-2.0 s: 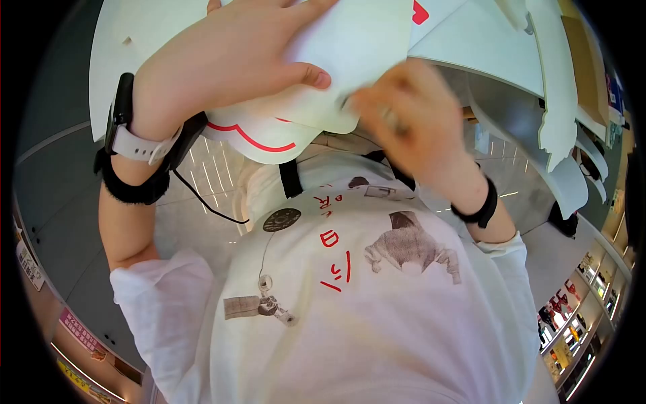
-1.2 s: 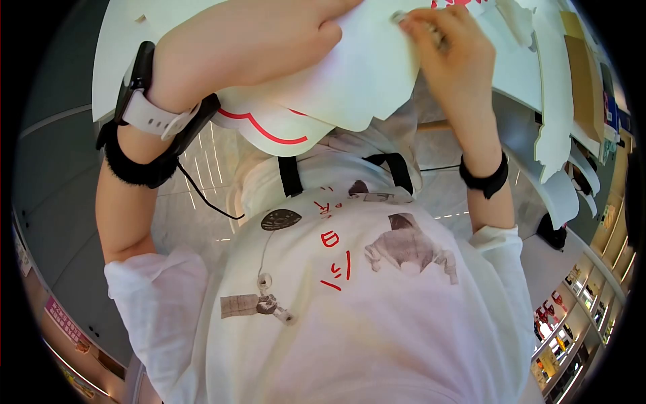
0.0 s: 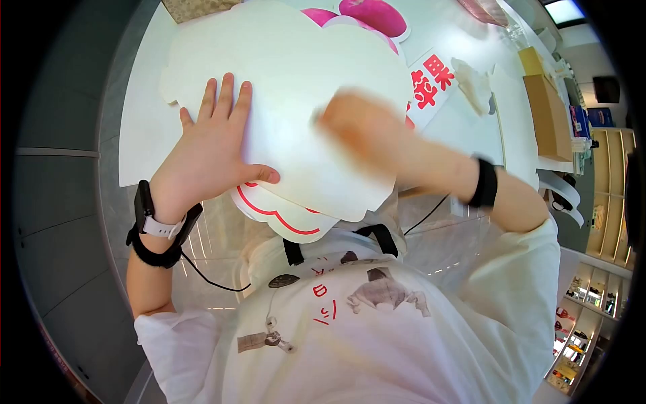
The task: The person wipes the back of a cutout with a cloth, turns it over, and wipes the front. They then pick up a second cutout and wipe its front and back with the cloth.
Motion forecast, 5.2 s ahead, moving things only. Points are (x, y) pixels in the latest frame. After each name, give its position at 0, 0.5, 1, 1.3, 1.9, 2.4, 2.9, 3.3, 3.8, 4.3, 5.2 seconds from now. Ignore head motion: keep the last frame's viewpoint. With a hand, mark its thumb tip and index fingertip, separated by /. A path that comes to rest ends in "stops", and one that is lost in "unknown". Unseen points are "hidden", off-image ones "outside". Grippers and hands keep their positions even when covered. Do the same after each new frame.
fan-shaped rose sign cutout with white back: (298, 99) (291, 98) (290, 95) (283, 96) hidden hidden hidden hidden (273, 97) (271, 98) (266, 101)
small grey-white cloth: (321, 119) (289, 192) (274, 166) (333, 115) (334, 102) (335, 104) (316, 102) (327, 106) (319, 96) (323, 101) (321, 77)
left hand: (263, 178)/(241, 84) (261, 176)/(241, 84) (257, 173)/(243, 83) (258, 174)/(267, 82) unknown
right hand: (340, 131)/(325, 122) (317, 204)/(299, 200) (302, 184)/(282, 178) (363, 121)/(340, 114) (349, 99)/(338, 99) (346, 98)/(344, 101) (329, 96)/(328, 100) (340, 99)/(338, 105) (325, 94)/(320, 98) (334, 95)/(338, 96) (316, 90)/(319, 82)

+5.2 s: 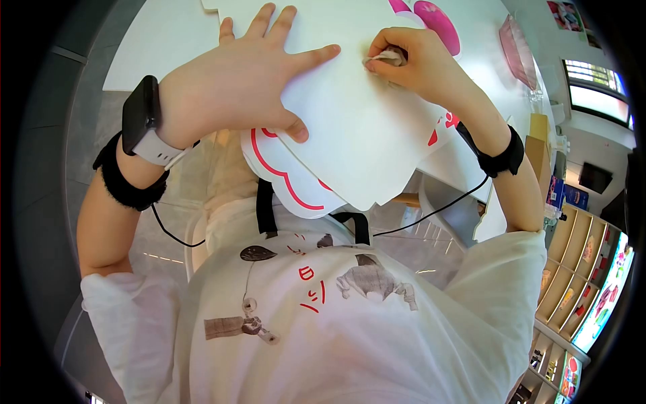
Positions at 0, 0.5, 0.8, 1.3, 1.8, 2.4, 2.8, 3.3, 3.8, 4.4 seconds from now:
fan-shaped rose sign cutout with white back: (329, 53) (323, 54) (327, 59) (326, 54) (335, 57) (338, 48) (343, 47) (353, 53) (352, 53) (354, 59)
small grey-white cloth: (386, 58) (389, 63) (386, 63) (413, 47) (409, 58) (350, 81) (419, 32) (371, 61) (442, 67) (455, 82)
left hand: (282, 121)/(340, 47) (295, 126)/(327, 39) (295, 124)/(326, 41) (299, 123)/(325, 35) (277, 124)/(340, 46) (285, 133)/(336, 45) (284, 133)/(335, 46) (283, 136)/(337, 47) (284, 136)/(336, 46) (282, 138)/(340, 51)
right hand: (375, 67)/(381, 61) (373, 69)/(389, 67) (374, 68)/(391, 65) (398, 53)/(397, 50) (406, 63)/(399, 56) (356, 105)/(342, 80) (434, 70)/(419, 37) (368, 147)/(372, 76) (436, 106)/(439, 74) (450, 124)/(451, 87)

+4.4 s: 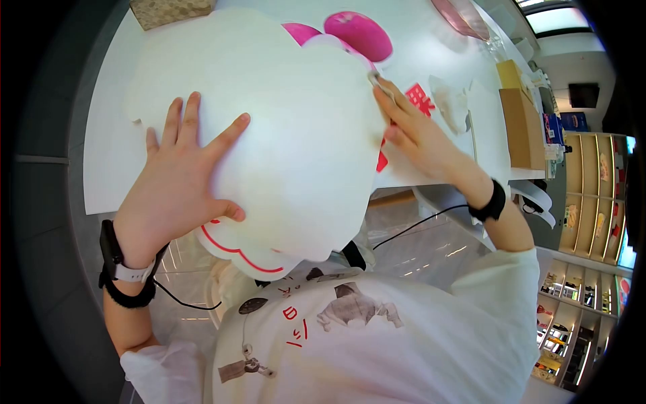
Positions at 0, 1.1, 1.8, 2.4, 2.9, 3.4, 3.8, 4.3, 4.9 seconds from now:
fan-shaped rose sign cutout with white back: (257, 119) (268, 148) (238, 124) (227, 125) (217, 126) (214, 128) (213, 134) (206, 143) (203, 154)
small grey-white cloth: (378, 83) (360, 243) (218, 200) (188, 176) (170, 176) (171, 179) (173, 190) (170, 207) (225, 230)
left hand: (225, 218)/(240, 118) (222, 197)/(197, 100) (206, 209)/(151, 125) unknown
right hand: (387, 131)/(378, 89) (448, 271)/(371, 234) (251, 266)/(215, 215) (220, 229)/(188, 187) (208, 228)/(176, 203) (226, 230)/(178, 200) (225, 245)/(179, 204) (204, 271)/(184, 210) (257, 303)/(245, 236)

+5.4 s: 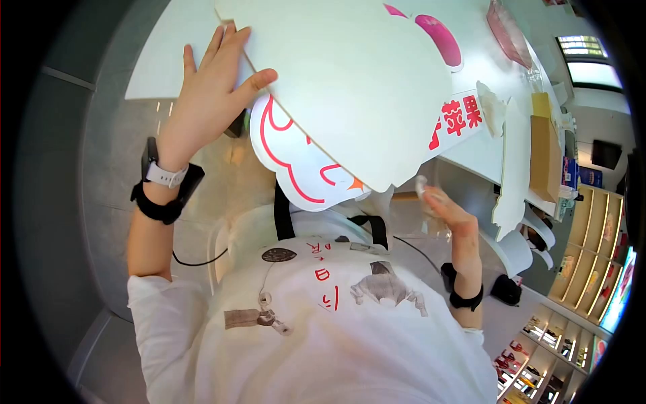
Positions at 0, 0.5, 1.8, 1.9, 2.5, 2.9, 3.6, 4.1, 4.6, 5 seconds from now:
fan-shaped rose sign cutout with white back: (338, 63) (348, 58) hidden hidden hidden (486, 98) (440, 28) (410, 16) (407, 6) (378, 0)
small grey-white cloth: (422, 189) (437, 155) hidden outside (499, 116) (519, 219) (455, 190) (442, 123) (432, 137) (419, 147)
left hand: (268, 75)/(241, 26) (243, 16)/(228, 5) unknown
right hand: (467, 220)/(426, 198) (439, 174)/(442, 148) unknown

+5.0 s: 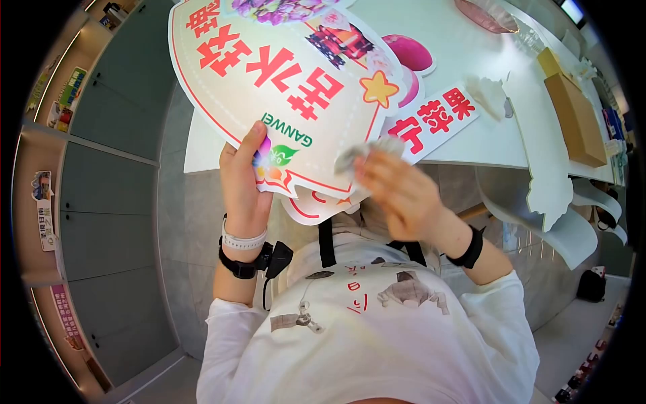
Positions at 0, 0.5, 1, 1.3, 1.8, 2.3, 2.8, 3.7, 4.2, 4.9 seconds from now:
fan-shaped rose sign cutout with white back: (288, 73) (284, 67) (276, 59) (300, 71) (305, 64) (311, 65) (314, 67) (323, 66) (336, 66) (351, 58)
small grey-white cloth: (363, 156) (451, 115) (397, 84) (405, 50) (375, 41) (364, 14) (345, 23) (262, 79) (263, 26) (236, 149)
left hand: (255, 124)/(265, 117) (252, 129)/(257, 117) (240, 145)/(244, 128) (255, 154)/(260, 140) (273, 153)/(276, 143) (279, 157)/(282, 145) (285, 162)/(285, 151) (297, 167)/(293, 146) (302, 169)/(299, 146) (303, 173)/(300, 146)
right hand: (375, 197)/(361, 173) (466, 132)/(455, 111) (428, 99)/(408, 83) (429, 61)/(414, 45) (392, 64)/(385, 47) (374, 20)/(369, 5) (354, 34)/(346, 20) (294, 97)/(264, 86) (293, 42)/(273, 35) (281, 148)/(256, 137)

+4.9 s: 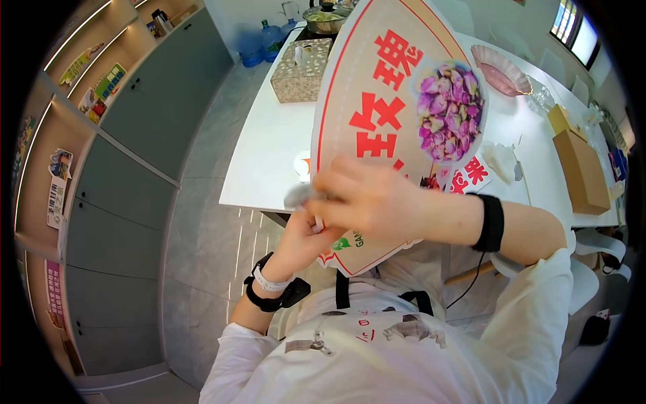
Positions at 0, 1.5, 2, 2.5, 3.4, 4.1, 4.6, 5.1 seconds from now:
fan-shaped rose sign cutout with white back: (396, 131) (370, 152) (353, 149) (357, 140) (377, 124) (324, 103) (319, 124) (321, 124)
small grey-white cloth: (301, 196) (356, 257) (371, 202) (443, 126) (491, 110) (412, 188) (457, 107) (415, 136)
left hand: (346, 223)/(345, 200) (293, 175)/(314, 175) (278, 176)/(297, 171) (271, 180)/(287, 175) (265, 184)/(286, 185) (356, 187)/(351, 159) (300, 194)/(289, 164) (298, 190)/(288, 160)
right hand: (337, 201)/(319, 190) (384, 269)/(363, 267) (395, 221)/(369, 204) (454, 135)/(444, 119) (488, 114)/(489, 90) (398, 194)/(409, 165) (469, 117)/(465, 102) (437, 160)/(421, 144)

